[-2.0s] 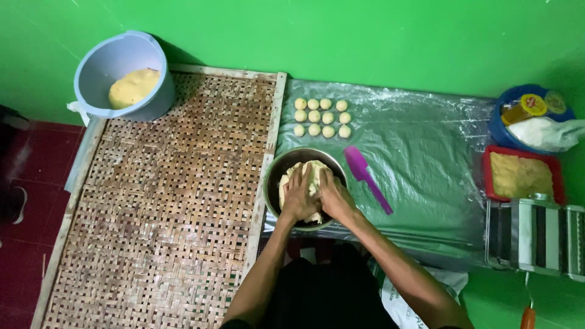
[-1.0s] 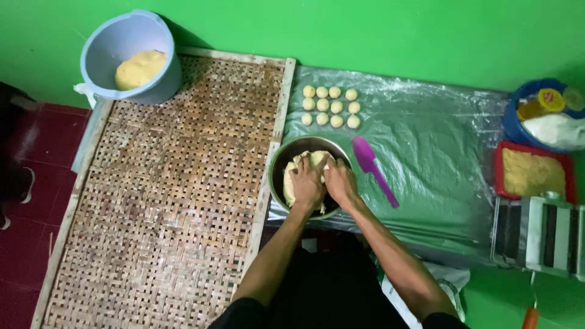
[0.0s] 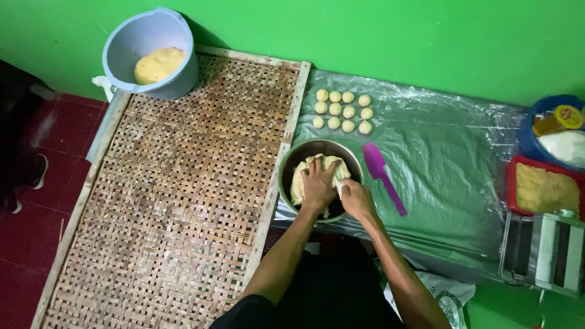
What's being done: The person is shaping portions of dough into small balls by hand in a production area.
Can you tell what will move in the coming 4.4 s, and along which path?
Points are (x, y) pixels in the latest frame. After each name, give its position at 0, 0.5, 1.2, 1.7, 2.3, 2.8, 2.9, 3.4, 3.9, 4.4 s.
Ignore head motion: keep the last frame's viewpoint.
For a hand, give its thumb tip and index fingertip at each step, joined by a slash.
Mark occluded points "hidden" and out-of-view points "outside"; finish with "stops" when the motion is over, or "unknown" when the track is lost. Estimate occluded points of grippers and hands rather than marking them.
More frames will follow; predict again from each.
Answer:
small dough ball: (343, 187) (365, 193) (340, 192) (335, 191) (337, 187) (339, 188) (339, 192) (355, 199) (364, 202) (369, 195)
left hand: (336, 188)/(336, 163) (334, 193)/(337, 167) (334, 202)/(344, 167) (333, 202)/(340, 164) (337, 201)/(343, 166) (338, 202)/(344, 166) (337, 202)/(343, 166) (337, 202)/(341, 165) (337, 200)/(341, 165) (329, 185)/(331, 171)
right hand: (344, 189)/(339, 189) (363, 195)/(355, 182) (334, 201)/(338, 180) (336, 199)/(331, 182) (336, 185)/(334, 183) (340, 187)/(336, 185) (341, 187)/(336, 187) (359, 198)/(353, 194) (354, 190)/(355, 176) (379, 173)/(372, 197)

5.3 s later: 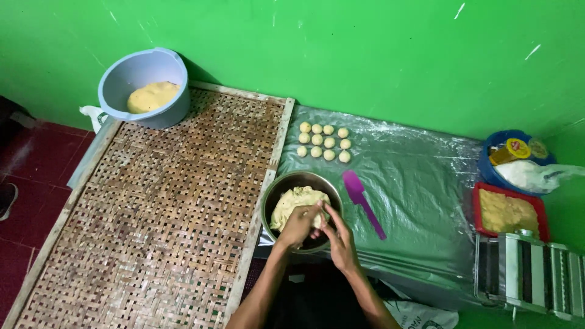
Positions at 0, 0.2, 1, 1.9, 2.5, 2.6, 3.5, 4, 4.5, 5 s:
small dough ball: (319, 220) (313, 215) (312, 225) (313, 226) (320, 232) (319, 234) (329, 224) (333, 224) (343, 227) (331, 229)
left hand: (321, 202)/(325, 223) (309, 195)/(316, 221) (301, 203)/(312, 234) (306, 207)/(319, 237) (310, 209)/(324, 188) (311, 207)/(318, 187) (307, 182)/(313, 155) (323, 203)/(331, 170) (331, 204)/(335, 178) (323, 196)/(324, 171)
right hand: (324, 223)/(324, 204) (327, 222)/(327, 205) (331, 214)/(325, 199) (328, 217)/(323, 205) (328, 225)/(330, 189) (320, 246)/(325, 193) (338, 218)/(330, 180) (346, 206)/(345, 174) (356, 212)/(352, 178) (342, 223)/(330, 201)

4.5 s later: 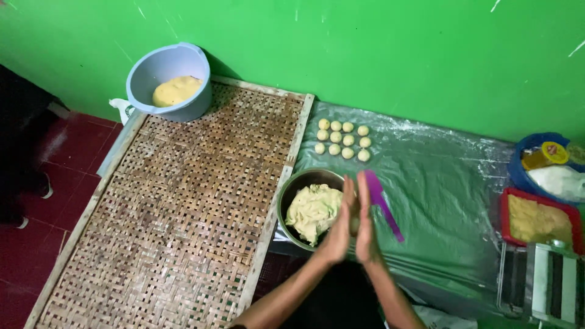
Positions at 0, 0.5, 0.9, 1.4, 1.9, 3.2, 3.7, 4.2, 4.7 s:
small dough ball: (354, 225) (342, 227) (343, 228) (351, 234) (358, 230) (366, 227) (361, 217) (336, 193) (326, 159)
left hand: (342, 201)/(347, 175) (335, 193)/(336, 168) (331, 193)/(336, 168) (338, 194)/(342, 164) (343, 210)/(348, 174) (351, 207)/(355, 179) (342, 186)/(337, 165) (307, 168)/(303, 156) (334, 203)/(315, 185)
right hand: (368, 210)/(365, 175) (353, 221)/(341, 198) (361, 215)/(353, 181) (373, 227)/(361, 190) (377, 215)/(367, 179) (396, 201)/(387, 160) (369, 192)/(360, 169) (328, 191)/(328, 187) (321, 164)/(322, 154)

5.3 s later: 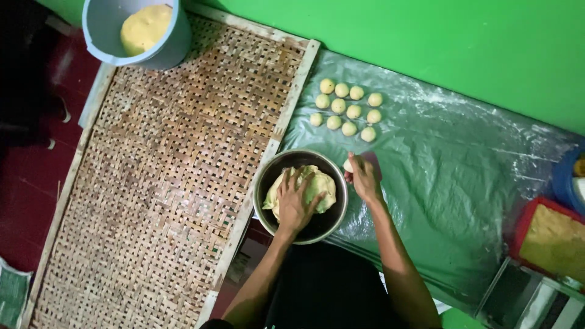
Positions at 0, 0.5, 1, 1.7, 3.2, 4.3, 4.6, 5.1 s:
small dough ball: (349, 165) (329, 184) (318, 178) (313, 179) (342, 210) (321, 189) (321, 202) (347, 195)
left hand: (325, 194)/(314, 174) (302, 172)/(302, 163) (300, 162)/(301, 163) (301, 170)/(301, 170) (325, 199)/(325, 186) (316, 168)/(324, 195) (315, 170)/(345, 176) (328, 163)/(346, 165)
right hand: (351, 156)/(346, 172) (317, 182)/(320, 179) (305, 175)/(305, 160) (313, 177)/(314, 185) (343, 186)/(342, 204) (332, 184)/(326, 178) (322, 188)/(316, 186) (347, 175)/(337, 198)

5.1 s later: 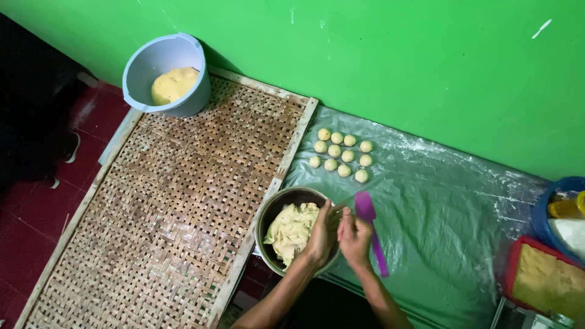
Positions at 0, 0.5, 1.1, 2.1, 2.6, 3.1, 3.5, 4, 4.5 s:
small dough ball: (347, 228) (340, 227) (334, 221) (341, 218) (342, 223) (347, 223) (365, 238) (342, 230) (339, 234)
left hand: (331, 195)/(347, 202) (351, 197)/(356, 197) (337, 193)/(332, 221) (351, 210)/(353, 190) (330, 192)/(329, 162) (343, 210)/(333, 167) (357, 222)/(357, 177) (329, 187)/(339, 157) (326, 189)/(332, 165)
right hand: (347, 209)/(338, 231) (341, 207)/(348, 185) (354, 211)/(344, 194) (343, 196)/(342, 172) (355, 195)/(352, 163) (369, 204)/(349, 182) (386, 210)/(370, 184) (363, 214)/(352, 185) (352, 230)/(342, 190)

